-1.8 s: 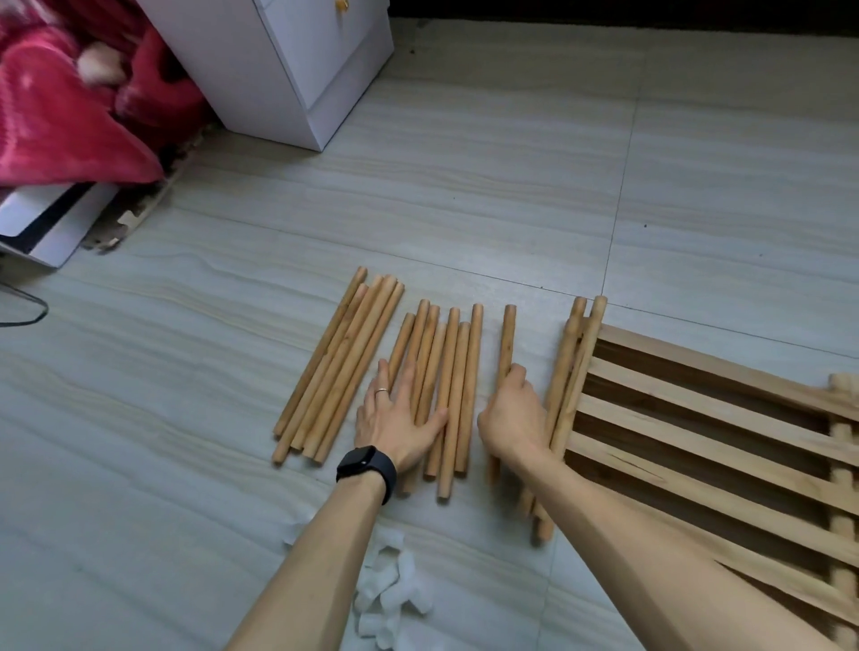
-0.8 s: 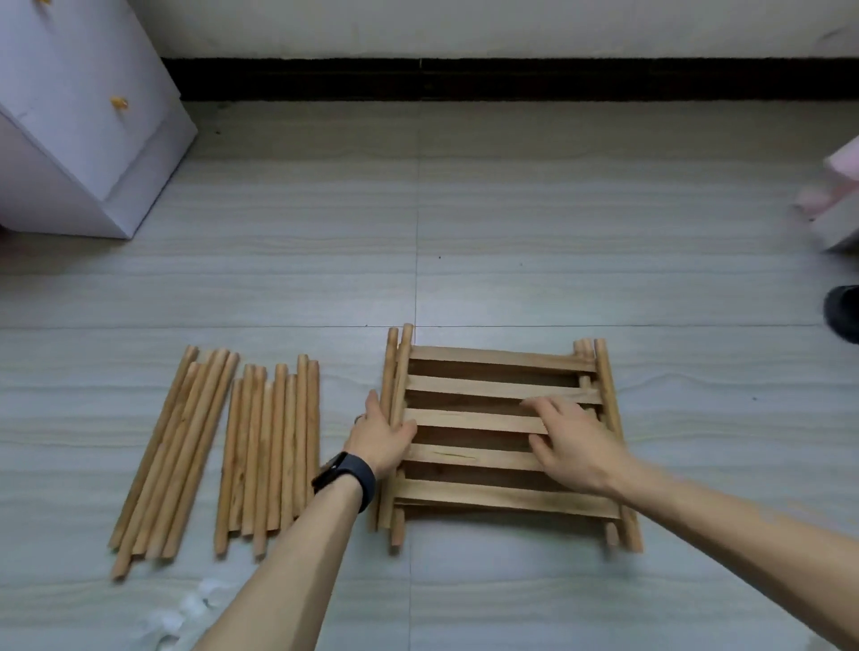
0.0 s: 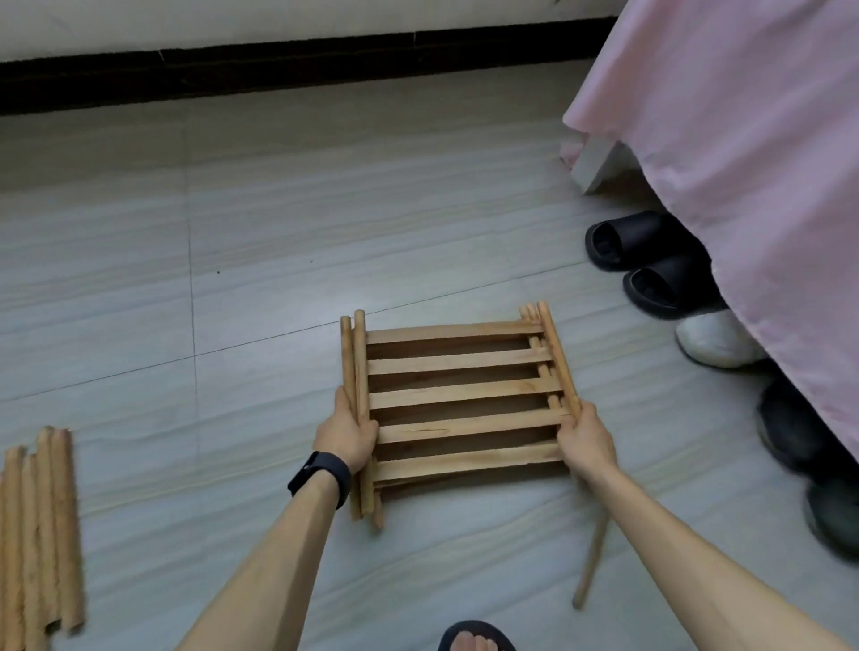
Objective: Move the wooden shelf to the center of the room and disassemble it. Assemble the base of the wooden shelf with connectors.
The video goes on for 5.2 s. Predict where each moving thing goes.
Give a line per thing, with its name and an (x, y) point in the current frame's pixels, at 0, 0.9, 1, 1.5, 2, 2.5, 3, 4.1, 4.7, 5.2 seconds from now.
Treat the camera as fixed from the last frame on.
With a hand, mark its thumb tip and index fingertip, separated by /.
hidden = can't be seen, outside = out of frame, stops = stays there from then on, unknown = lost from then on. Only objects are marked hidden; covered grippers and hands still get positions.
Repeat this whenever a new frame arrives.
slatted wooden shelf panel: (464, 393) (535, 348) (485, 342) (240, 437) (243, 432) (260, 469) (257, 514) stops
stack of slatted wooden panels: (456, 408) (525, 393) stops
white plastic corner connector: hidden hidden hidden hidden hidden hidden hidden (154, 483) (181, 501) (169, 461)
left hand: (372, 416)/(345, 385) (410, 373)/(412, 346) (354, 368)/(353, 338) (125, 509)/(112, 476) (147, 505)/(139, 461) (176, 545)/(147, 505) outside (155, 484)/(169, 460) (183, 494)/(179, 475) (156, 483)/(141, 445)
right hand: (569, 419)/(575, 405) (653, 394)/(656, 375) (603, 384)/(609, 364) (368, 428)/(374, 417) (297, 421)/(305, 367) (276, 517)/(282, 453) (187, 549)/(173, 486) (181, 460)/(177, 449) (183, 479)/(186, 476) (192, 456)/(183, 443)

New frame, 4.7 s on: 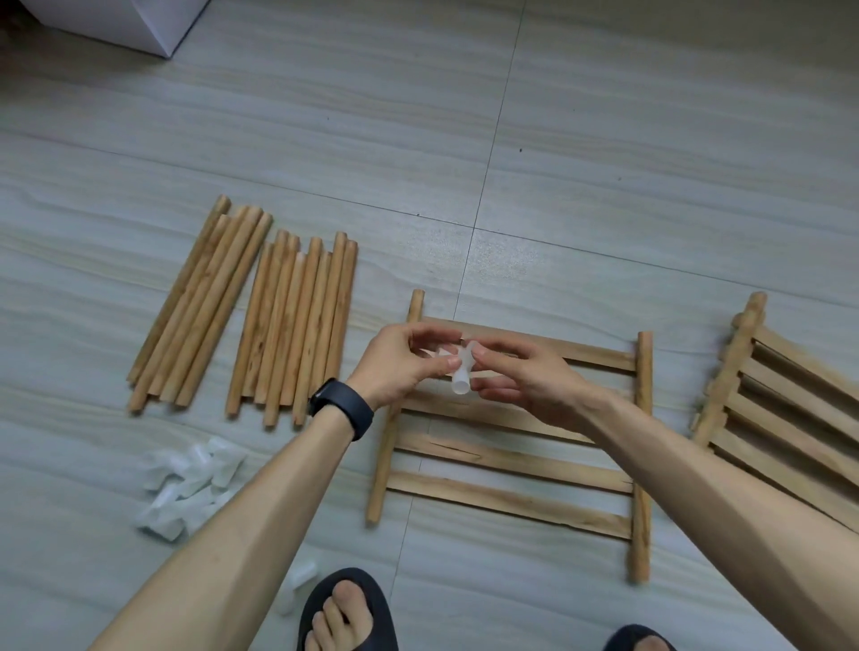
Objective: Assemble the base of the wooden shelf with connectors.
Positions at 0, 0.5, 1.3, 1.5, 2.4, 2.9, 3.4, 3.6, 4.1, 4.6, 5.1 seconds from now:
white plastic corner connector: (460, 366) (449, 321) (421, 274) (418, 279) (421, 288) stops
white plastic corner connector: hidden hidden hidden hidden hidden hidden (316, 397) (464, 364) (570, 343) (670, 296) (642, 308)
left hand: (461, 360)/(460, 340) (431, 335)/(429, 293) (412, 344)/(402, 303) (412, 344)/(404, 303) (413, 342)/(404, 304) (242, 434)/(217, 417) (316, 379)/(315, 373) (458, 344)/(453, 366) (554, 340)/(557, 335) (571, 404)/(562, 336) (562, 390)/(557, 336)
right hand: (471, 347)/(463, 344) (466, 327)/(460, 310) (432, 271)/(420, 267) (432, 280)/(414, 275) (446, 294)/(445, 267) (407, 462)/(411, 401) (411, 429)/(421, 381) (456, 367)/(463, 335) (575, 348)/(571, 334) (654, 303)/(665, 286) (637, 313)/(639, 305)

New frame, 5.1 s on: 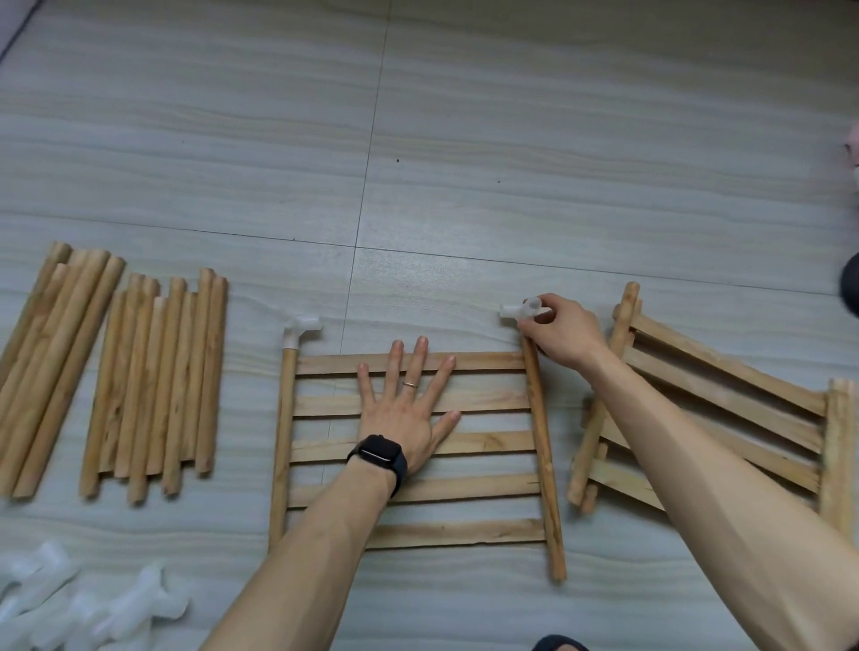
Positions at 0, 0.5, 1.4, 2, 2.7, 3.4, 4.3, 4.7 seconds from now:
white plastic corner connector: (526, 311) (496, 277) stops
white plastic corner connector: hidden hidden (10, 558) (283, 435) (289, 459) (279, 476) (242, 539) (269, 545)
left hand: (458, 407)/(446, 352) (437, 365)/(440, 312) outside (262, 437)/(268, 426) (269, 450)/(281, 437) (284, 465)/(288, 436) (246, 532)/(257, 526) (267, 533)/(267, 518)
right hand: (523, 317)/(527, 307) (490, 338)/(517, 304) (301, 452)/(283, 403) (291, 452)/(309, 407) (300, 461)/(307, 436) (294, 497)/(282, 455) (337, 500)/(335, 460) (335, 473)/(334, 451)

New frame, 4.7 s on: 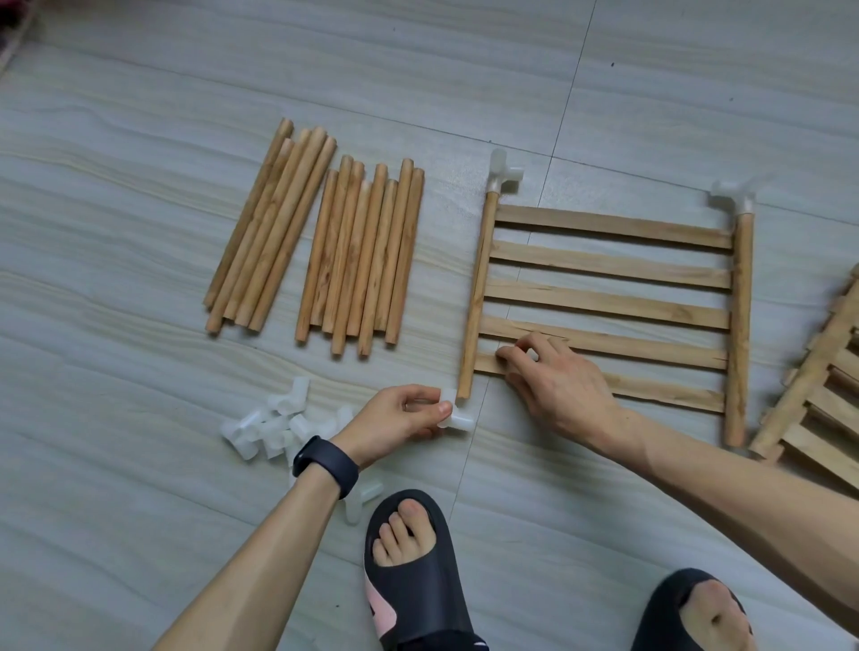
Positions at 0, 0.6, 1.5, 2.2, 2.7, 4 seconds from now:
white plastic corner connector: (455, 413) (457, 380) (469, 353) stops
white plastic corner connector: hidden hidden hidden (601, 302) (680, 325) (697, 365)
left hand: (451, 404)/(446, 393) (452, 361)/(447, 353) (316, 390)/(299, 370) (583, 281)/(546, 302) (625, 296)/(615, 275) (554, 312)/(577, 293)
right hand: (509, 370)/(504, 352) (503, 341)/(500, 323) (502, 322)/(490, 301) (584, 329)/(595, 298) (656, 339)/(659, 316) (695, 377)/(687, 362)

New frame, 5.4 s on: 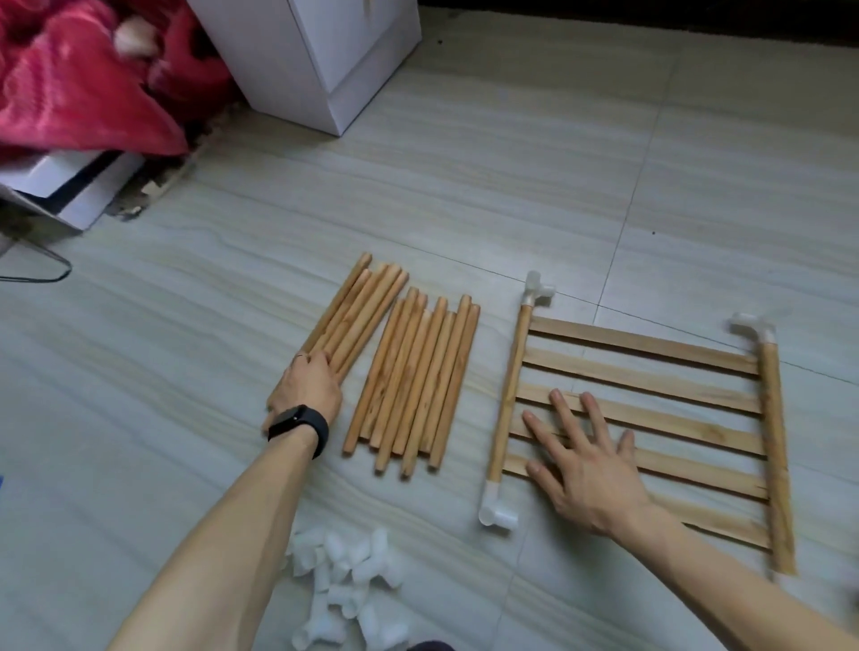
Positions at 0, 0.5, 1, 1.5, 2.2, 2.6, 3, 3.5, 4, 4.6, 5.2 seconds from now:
slatted wooden shelf panel: (640, 419) (640, 419) (640, 419) (640, 419) (650, 534) (651, 537) (646, 539) (648, 544) (643, 544) (622, 542) (627, 602)
white plastic corner connector: (536, 290) (536, 290) (529, 333) (523, 376) (520, 393) hidden hidden hidden hidden (494, 404) (494, 404)
white plastic corner connector: (757, 325) (757, 325) (757, 325) (757, 325) (757, 325) (780, 411) (768, 397) (785, 396) (788, 398) (739, 398) (713, 423)
long wooden dowel: (349, 329) (528, 337) (665, 400) (671, 398) (646, 394) (667, 394) (658, 386) (664, 396) (660, 397) (593, 397) (630, 402)
left hand: (333, 370)/(325, 363) (524, 376)/(520, 365) (568, 383)/(570, 367) (528, 367)/(520, 359) (521, 399)/(520, 378) (600, 393)/(586, 383) (586, 391)/(567, 384) (590, 398)/(576, 389) (587, 399)/(577, 389) (666, 418)/(663, 372) (681, 402)/(695, 396)
right hand: (528, 460)/(530, 408) (532, 520)/(523, 469) (658, 375)/(646, 398) (682, 384)/(677, 396) (636, 381)/(626, 398) (746, 419)/(795, 385) (749, 408)/(763, 392) (783, 399)/(786, 385) (789, 404)/(770, 405) (729, 428)/(748, 398) (703, 439)/(718, 444)

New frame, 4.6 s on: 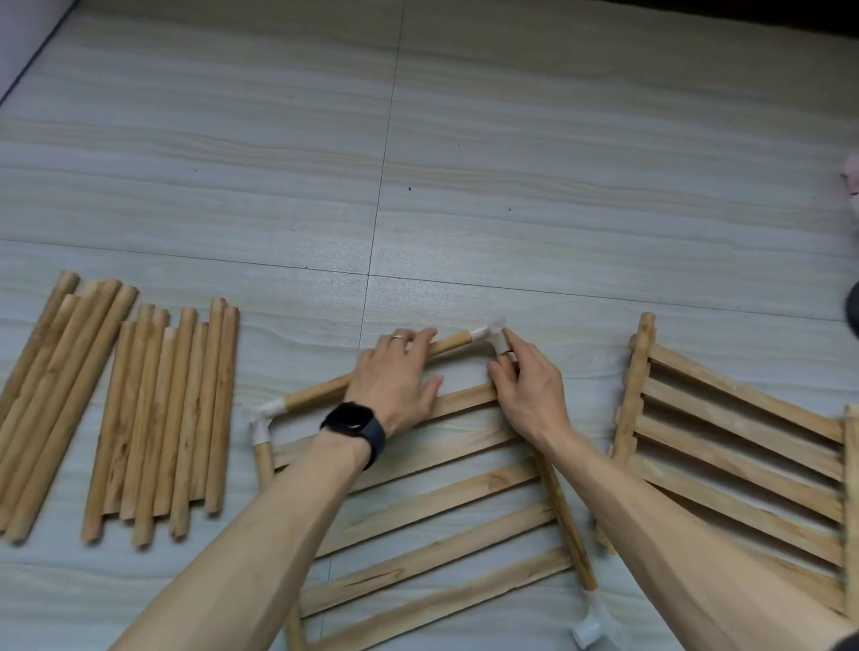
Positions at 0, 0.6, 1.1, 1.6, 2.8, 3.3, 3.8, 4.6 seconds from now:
slatted wooden shelf panel: (416, 510) (427, 566) (438, 541) (426, 466) (418, 464) (415, 462) (417, 397) (417, 397)
white plastic corner connector: (493, 336) (474, 367) (468, 348) (510, 310) hidden hidden (521, 285) (521, 285)
long wooden dowel: (376, 372) (409, 367) (437, 363) (415, 332) (395, 341) (395, 338) (416, 280) (416, 280)
left hand: (439, 374)/(431, 328) (451, 353)/(463, 343) (442, 356)/(439, 312) (364, 398)/(343, 322) (328, 385)/(311, 321) (324, 384)/(311, 320) (354, 406)/(326, 348) outside
right hand: (494, 364)/(506, 331) (476, 381)/(491, 380) (473, 360)/(493, 363) (474, 393)/(504, 317) (465, 385)/(480, 320) (465, 379)/(486, 327) (407, 437)/(417, 376) (297, 452)/(311, 386)

